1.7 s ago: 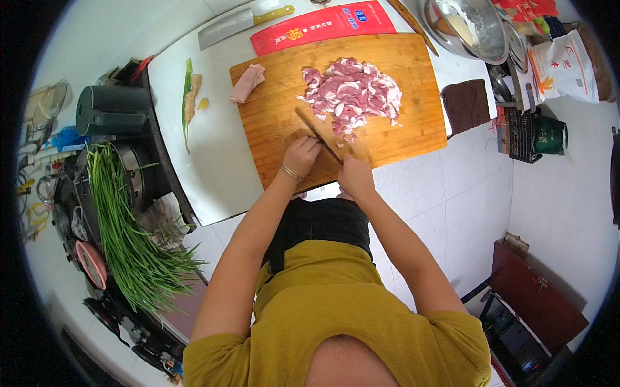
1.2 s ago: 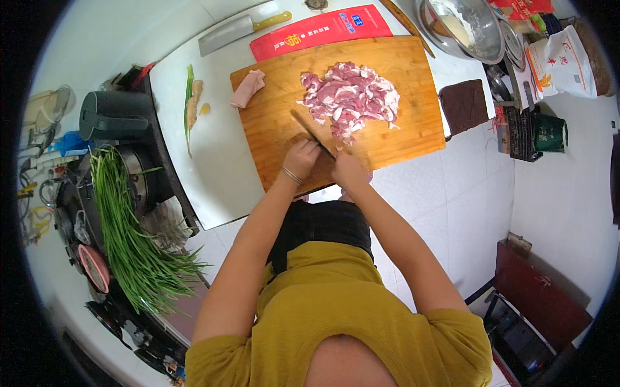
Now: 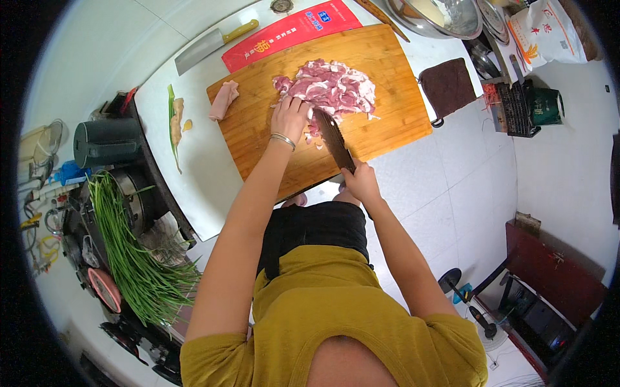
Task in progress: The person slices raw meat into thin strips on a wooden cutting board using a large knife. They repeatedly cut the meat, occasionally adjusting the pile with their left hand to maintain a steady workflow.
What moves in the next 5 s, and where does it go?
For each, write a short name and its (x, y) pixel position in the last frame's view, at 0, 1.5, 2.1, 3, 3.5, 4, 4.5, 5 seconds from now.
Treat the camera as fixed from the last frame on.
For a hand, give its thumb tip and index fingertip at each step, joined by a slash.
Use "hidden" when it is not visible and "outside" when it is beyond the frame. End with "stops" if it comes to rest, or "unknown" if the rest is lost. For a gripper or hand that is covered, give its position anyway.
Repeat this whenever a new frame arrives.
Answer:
dark-bladed kitchen cleaver: (334, 141) (334, 139) (332, 142) (300, 131) (301, 125) (294, 129) (295, 125) (293, 133)
left hand: (304, 112)/(305, 109) (295, 157)/(292, 139) (308, 140)/(304, 130) (308, 151)/(312, 142) (308, 152)/(311, 145) (305, 155)/(309, 145) (305, 155)/(308, 149) (301, 154)/(304, 145)
right hand: (343, 170)/(348, 162) (352, 163)/(356, 158) (347, 167)/(351, 162) (331, 152)/(332, 150) (331, 146)/(331, 140) (323, 151)/(325, 149) (326, 150)/(326, 142) (324, 160)/(326, 154)

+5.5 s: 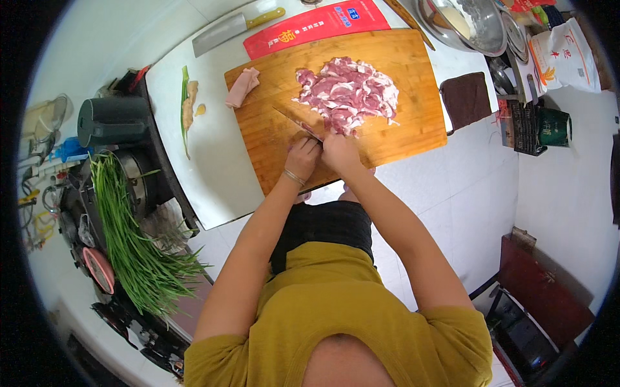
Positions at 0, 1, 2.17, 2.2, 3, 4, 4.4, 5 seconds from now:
dark-bladed kitchen cleaver: (300, 125) (342, 123) (312, 124) (311, 123) (316, 134) (323, 122) (305, 133) (315, 120)
right hand: (329, 152)/(330, 145) (353, 154)/(357, 144) (338, 159)/(339, 153) (338, 158)/(339, 152) (341, 164)/(344, 160) (343, 150)/(345, 145) (332, 165)/(333, 160) (335, 146)/(338, 144)

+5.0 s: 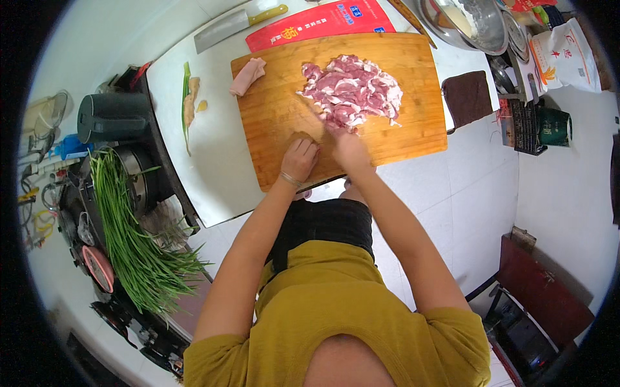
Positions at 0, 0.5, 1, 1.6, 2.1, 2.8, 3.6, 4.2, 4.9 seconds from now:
dark-bladed kitchen cleaver: (318, 117) (326, 128) (314, 120) (320, 130) (336, 138) (326, 137) (323, 123) (313, 124) (329, 142)
left hand: (316, 152)/(316, 147) (325, 148)/(323, 137) (317, 145)/(318, 137) (319, 148)/(320, 141) (326, 142)/(322, 139) (322, 146)/(323, 139) stops
right hand: (338, 144)/(341, 142) (350, 158)/(353, 154) (339, 156)/(342, 150) (345, 163)/(347, 158) (361, 172)/(362, 169) (349, 170)/(351, 164) (347, 151)/(347, 145) (337, 158)/(339, 152) (352, 173)/(354, 167)

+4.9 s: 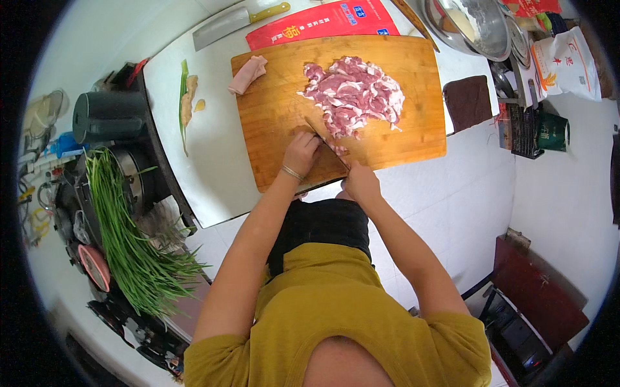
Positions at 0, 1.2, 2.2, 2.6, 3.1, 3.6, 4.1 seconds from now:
dark-bladed kitchen cleaver: (328, 144) (312, 131) (313, 110) (311, 138) (299, 120) (313, 117) (307, 138)
left hand: (316, 149)/(317, 142) (313, 150)/(315, 145) (317, 154)/(319, 146) (311, 157)/(314, 146) (313, 153)/(313, 146) (311, 155)/(313, 147) (304, 155)/(306, 149)
right hand: (351, 177)/(354, 171) (336, 161)/(337, 155) (335, 144)/(339, 136) (337, 170)/(338, 165) (324, 155)/(326, 152) (334, 147)/(337, 141) (334, 170)/(334, 164)

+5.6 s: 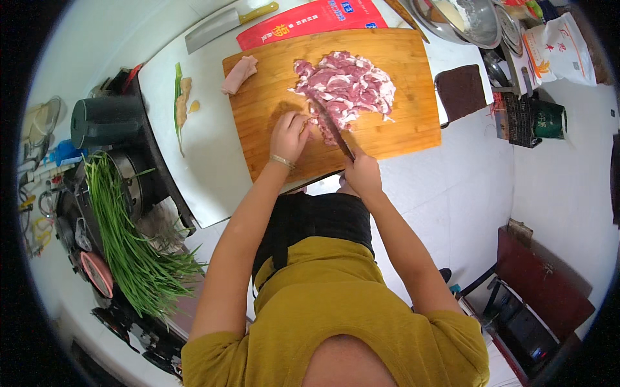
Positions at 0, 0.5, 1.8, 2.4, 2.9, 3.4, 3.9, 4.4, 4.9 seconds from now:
dark-bladed kitchen cleaver: (331, 127) (364, 118) (385, 132) (376, 129) (372, 123) (380, 126) (351, 131) (350, 125) (335, 131)
raw pork slice: hidden hidden hidden hidden hidden hidden (308, 117) (309, 129) (319, 131)
left hand: (309, 126)/(306, 118) (327, 112)/(316, 96) (348, 135)/(346, 127) (319, 122)/(318, 120) (302, 104)/(300, 98) (339, 119)/(336, 113) (311, 114)/(307, 110) (304, 143)/(296, 134) (323, 147)/(324, 135)
right hand: (349, 159)/(352, 155) (368, 151)/(374, 146) (390, 163)/(394, 162) (381, 160)/(386, 157) (377, 155)/(381, 152) (383, 156)/(387, 154) (362, 160)/(368, 155) (362, 152)/(368, 148) (360, 160)/(362, 157)

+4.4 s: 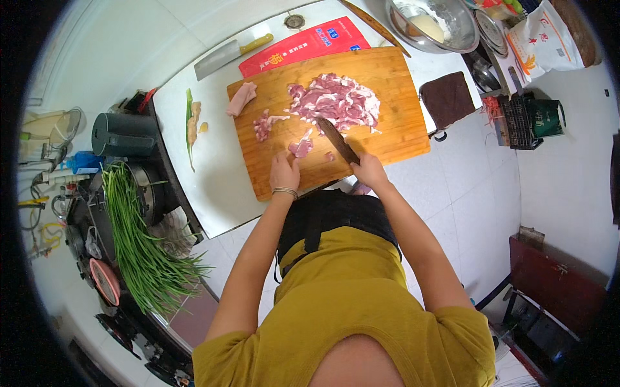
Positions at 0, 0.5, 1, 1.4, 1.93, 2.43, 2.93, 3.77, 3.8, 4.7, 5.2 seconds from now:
dark-bladed kitchen cleaver: (338, 141) (324, 147) (312, 150) (315, 150) (313, 135) (310, 149) (300, 143) (313, 156) (313, 156) (315, 154) (323, 140)
raw pork slice: (301, 147) (310, 148) (306, 151) (306, 150) (313, 154) (308, 154) stops
left hand: (297, 160)/(290, 152) (314, 162)/(315, 151) (309, 161)/(314, 152) (310, 161)/(313, 154) (312, 164)/(316, 154) (308, 165)/(313, 156) stops
right hand: (351, 165)/(357, 161) (349, 172)/(351, 170) (340, 169)/(341, 165) (341, 171)/(344, 166) (343, 157)/(344, 153) (338, 169)/(341, 165) (333, 168)/(333, 164) (342, 176)/(343, 171) (341, 177)/(343, 173) (341, 179)/(343, 176) (346, 164)/(349, 160)

